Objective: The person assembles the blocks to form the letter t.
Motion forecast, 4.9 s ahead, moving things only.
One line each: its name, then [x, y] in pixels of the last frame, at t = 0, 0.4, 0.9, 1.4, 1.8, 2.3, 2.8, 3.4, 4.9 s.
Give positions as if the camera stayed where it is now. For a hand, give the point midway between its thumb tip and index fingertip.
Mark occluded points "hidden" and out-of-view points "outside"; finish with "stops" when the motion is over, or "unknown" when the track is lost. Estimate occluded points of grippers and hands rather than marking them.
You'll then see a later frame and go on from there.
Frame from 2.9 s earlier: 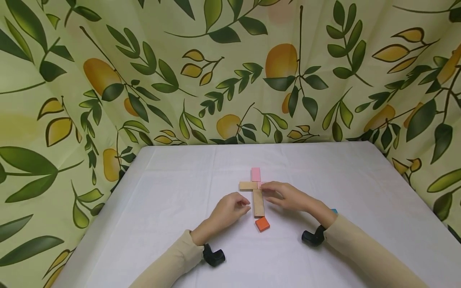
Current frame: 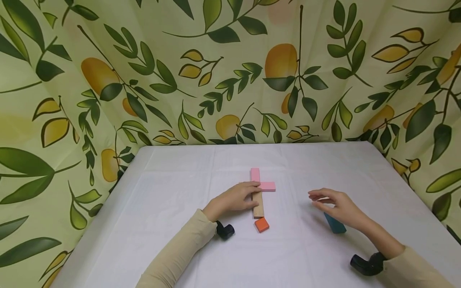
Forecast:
blue rectangular block: [335, 223] [335, 223] [335, 223] [335, 223] [335, 221] [333, 220] [332, 219] [330, 219] [317, 216]
right hand: [315, 202] [326, 201] [338, 204] [344, 213] [343, 220] [340, 227] [339, 226] [338, 227] [323, 221]

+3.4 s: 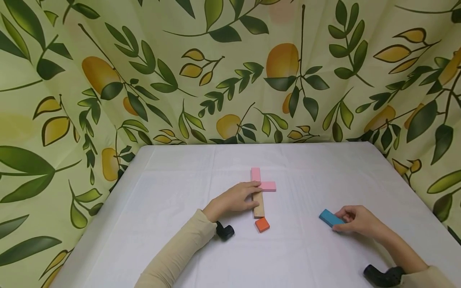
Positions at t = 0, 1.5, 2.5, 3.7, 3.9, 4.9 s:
blue rectangular block: [332, 219] [318, 216] [307, 217] [305, 220] [304, 220] [300, 221]
right hand: [339, 227] [323, 222] [312, 222] [312, 225] [310, 225] [306, 226]

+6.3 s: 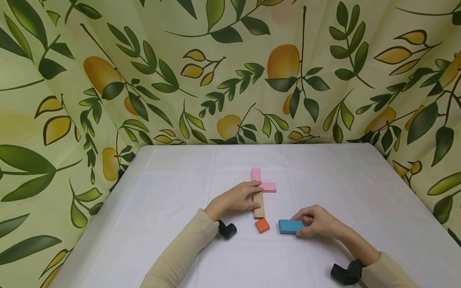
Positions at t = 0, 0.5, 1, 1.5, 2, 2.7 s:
blue rectangular block: [291, 226] [288, 227] [285, 230] [284, 231] [283, 231] hidden
right hand: [298, 231] [294, 232] [291, 234] stops

